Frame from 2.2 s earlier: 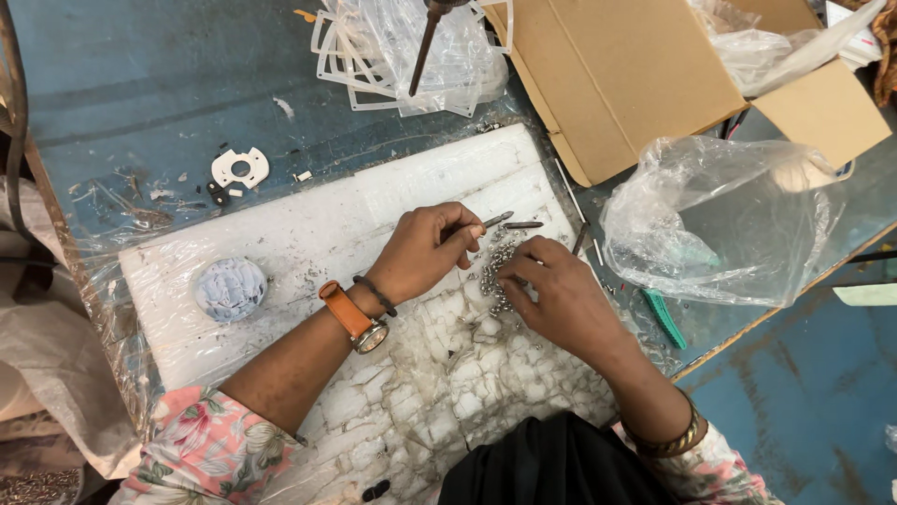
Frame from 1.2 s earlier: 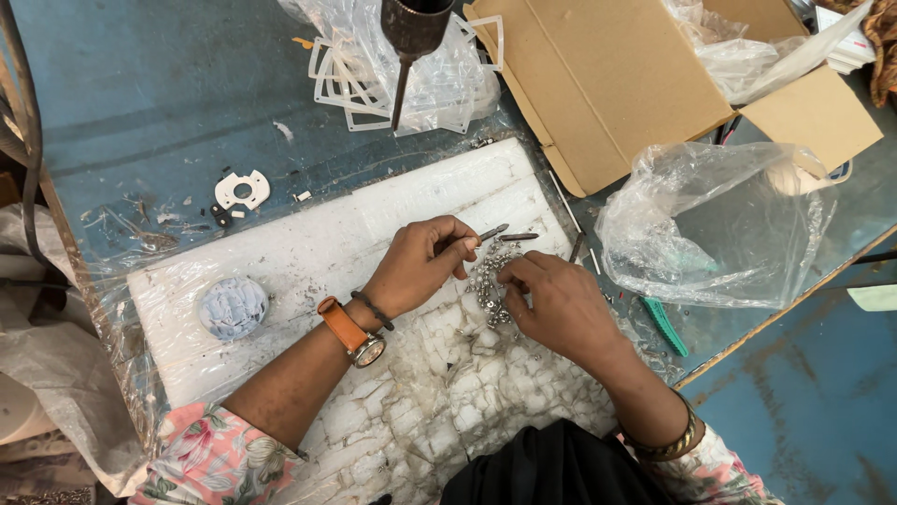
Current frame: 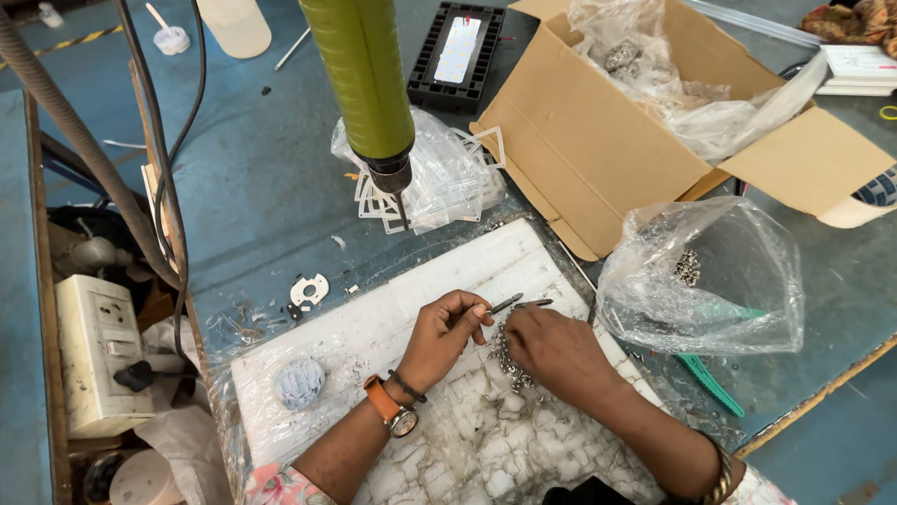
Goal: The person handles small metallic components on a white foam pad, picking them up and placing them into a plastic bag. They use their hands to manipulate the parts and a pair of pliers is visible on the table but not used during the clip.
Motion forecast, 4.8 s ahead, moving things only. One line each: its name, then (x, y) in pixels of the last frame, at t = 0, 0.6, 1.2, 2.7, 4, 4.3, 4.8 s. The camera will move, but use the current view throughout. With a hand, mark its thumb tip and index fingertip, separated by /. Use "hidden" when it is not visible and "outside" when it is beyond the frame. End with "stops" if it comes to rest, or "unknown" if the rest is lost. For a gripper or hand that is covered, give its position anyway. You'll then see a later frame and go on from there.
small metal screw: hidden (510, 320) (513, 318) (509, 314) (538, 297) (535, 297) (519, 325)
left hand: (481, 310)/(488, 311) (501, 325)/(508, 323) (505, 323)/(509, 317) (505, 333)/(508, 320) (518, 342)/(523, 334) (509, 340)/(517, 329) (511, 338)/(513, 325)
right hand: (511, 338)/(519, 334) (525, 315)/(518, 323) (522, 314)/(512, 327) (516, 321)/(513, 310) (546, 303)/(544, 293) (542, 303)/(538, 294) (530, 321)/(519, 314)

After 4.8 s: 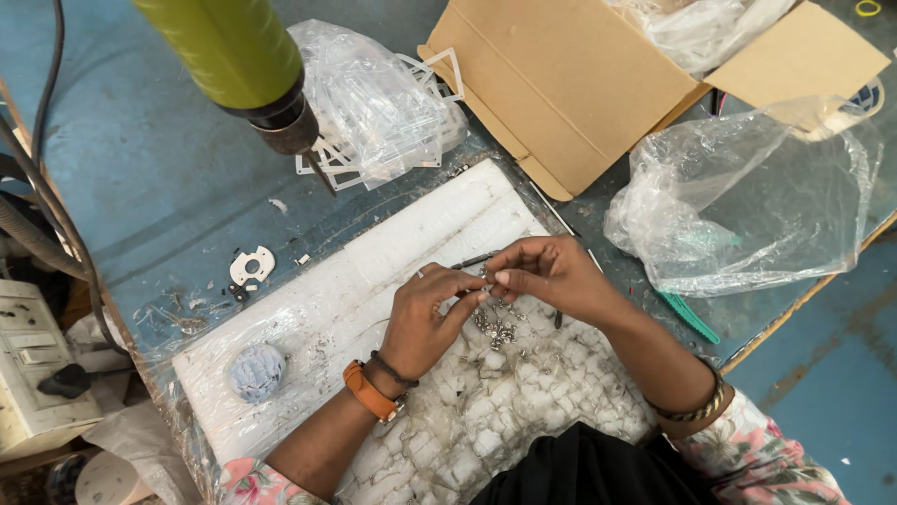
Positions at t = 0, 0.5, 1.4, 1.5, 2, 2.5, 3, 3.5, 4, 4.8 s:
small metal screw: (489, 282) (486, 291) (508, 251) (518, 246) (509, 247) (491, 253) (478, 268) stops
left hand: (482, 298)/(482, 284) (483, 300)/(482, 286) (477, 308)/(475, 300) (469, 323)/(474, 313) (488, 283)/(487, 277) (475, 271)/(474, 269) (468, 271)/(469, 265) (480, 281)/(483, 271) (479, 279)/(481, 271) (476, 279)/(477, 276)
right hand: (501, 277)/(489, 269) (495, 292)/(490, 281) (513, 257)/(511, 239) (519, 247)/(522, 227) (513, 252)/(515, 230) (494, 259)/(494, 237) (489, 275)/(490, 242) (492, 273)/(495, 246) (494, 267)/(499, 242) (488, 275)/(492, 254)

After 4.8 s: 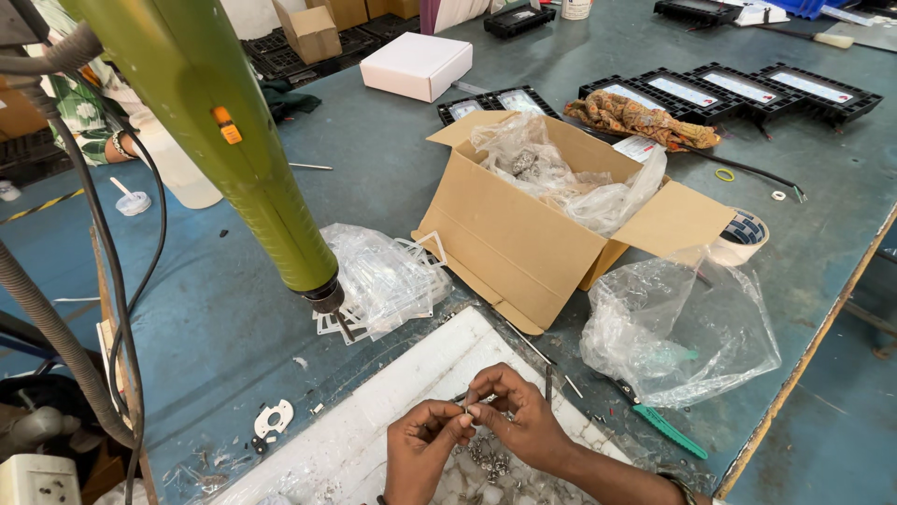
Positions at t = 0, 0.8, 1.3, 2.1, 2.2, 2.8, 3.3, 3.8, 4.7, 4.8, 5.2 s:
left hand: (464, 417)/(465, 414) (450, 409)/(452, 398) (455, 411)/(459, 406) (467, 419)/(469, 402) stops
right hand: (470, 411)/(473, 392) (472, 410)/(465, 370) (469, 413)/(460, 402) (472, 401)/(469, 396) stops

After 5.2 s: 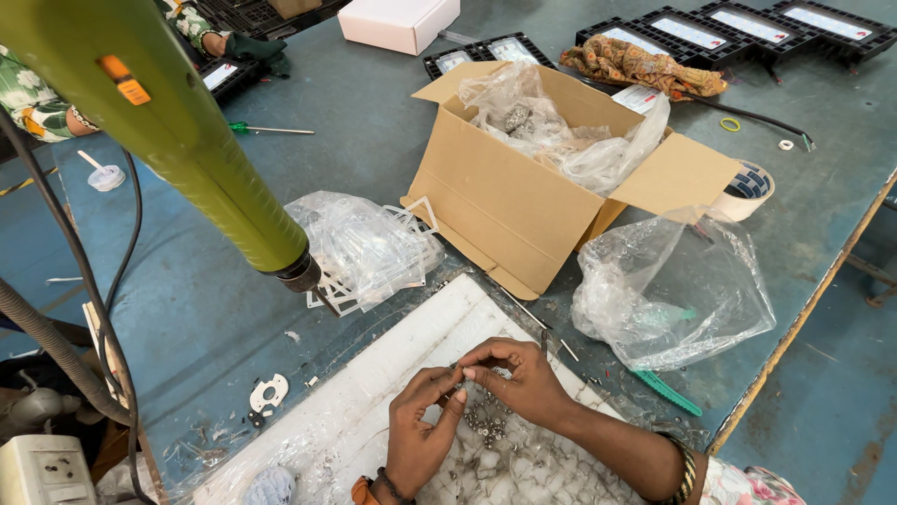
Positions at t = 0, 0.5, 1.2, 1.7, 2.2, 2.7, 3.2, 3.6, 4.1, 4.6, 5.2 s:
left hand: (462, 392)/(462, 372) (465, 394)/(463, 372) (465, 390)/(465, 370) (470, 395)/(467, 366) (472, 397)/(467, 371) (459, 403)/(439, 365) (459, 399)/(437, 361) (459, 394)/(443, 356) (454, 379)/(441, 350) (454, 372)/(435, 343) (553, 458)/(556, 440)
right hand: (468, 373)/(462, 366) (468, 374)/(462, 366) (469, 371)/(463, 366) (475, 368)/(469, 364) (476, 367)/(471, 361) (580, 125)/(582, 129) (556, 433)/(551, 437) (604, 452)/(601, 453) (561, 446)/(562, 440) (571, 459)/(571, 454) (579, 456)/(574, 446)

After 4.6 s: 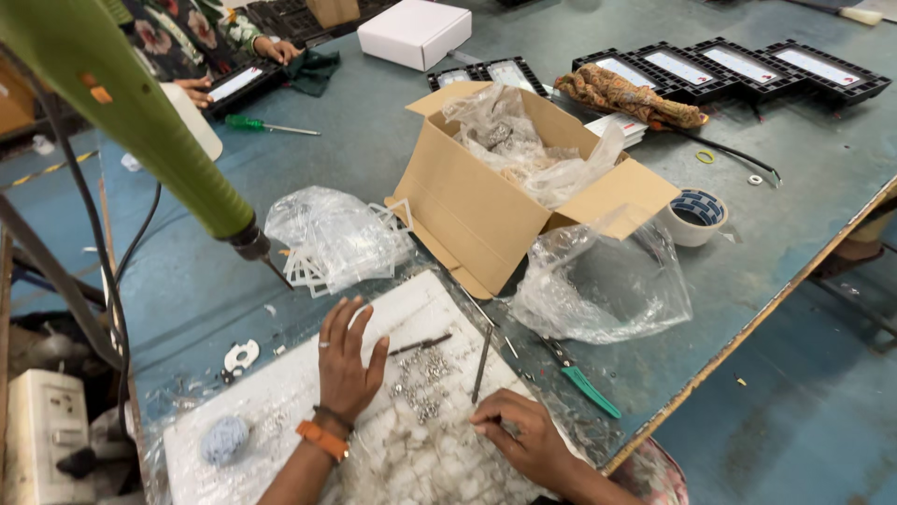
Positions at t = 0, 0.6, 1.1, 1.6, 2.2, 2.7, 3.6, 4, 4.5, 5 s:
left hand: (385, 337)/(369, 307) (452, 416)/(458, 401) (355, 352)/(366, 341) (369, 355)/(381, 356) (343, 343)/(347, 348) (363, 351)/(356, 333) (363, 353)/(368, 337) (364, 356)/(370, 339) (364, 355)/(370, 338) (373, 355)/(376, 349)
right hand: (479, 427)/(479, 422) (482, 422)/(479, 412) (371, 339)/(369, 335) (377, 353)/(374, 350) (411, 308)/(421, 261) (474, 342)/(473, 328) (456, 368)/(450, 358) (455, 365)/(455, 356) (458, 378)/(453, 366) (458, 381)/(451, 371)

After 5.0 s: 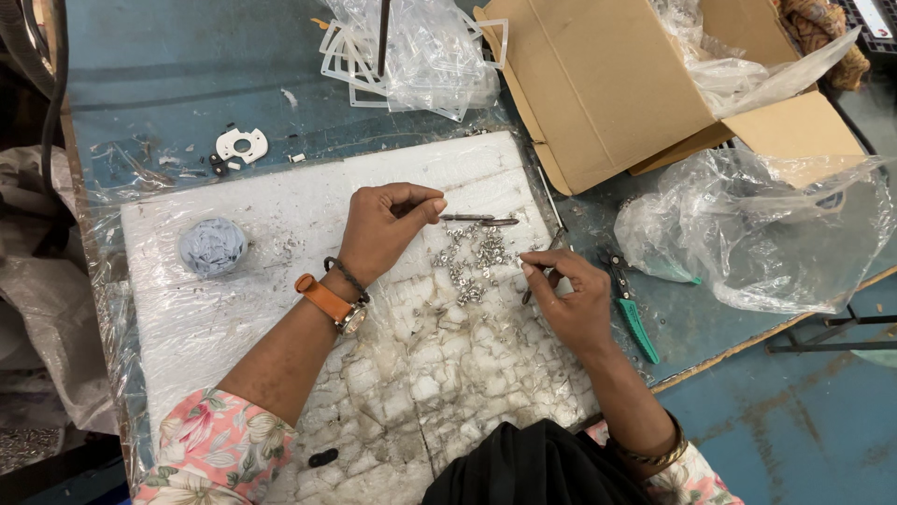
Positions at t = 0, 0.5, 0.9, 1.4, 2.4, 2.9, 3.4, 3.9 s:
small metal screw: (443, 201) (440, 197) (442, 199) (440, 199) (480, 207) (500, 211) (501, 211) (490, 221)
left hand: (440, 206)/(440, 200) (438, 199)/(437, 205) (440, 200)/(439, 204) (437, 200)/(437, 204) (447, 215)/(455, 205) (446, 227)/(450, 220) (449, 223)/(445, 220) (490, 213)/(496, 220)
right hand: (528, 269)/(524, 256) (525, 270)/(524, 258) (510, 259)/(509, 250) (481, 236)/(476, 225) (501, 209)/(507, 206) (506, 214)/(511, 210) (507, 212)/(511, 211) (500, 223)/(493, 222)

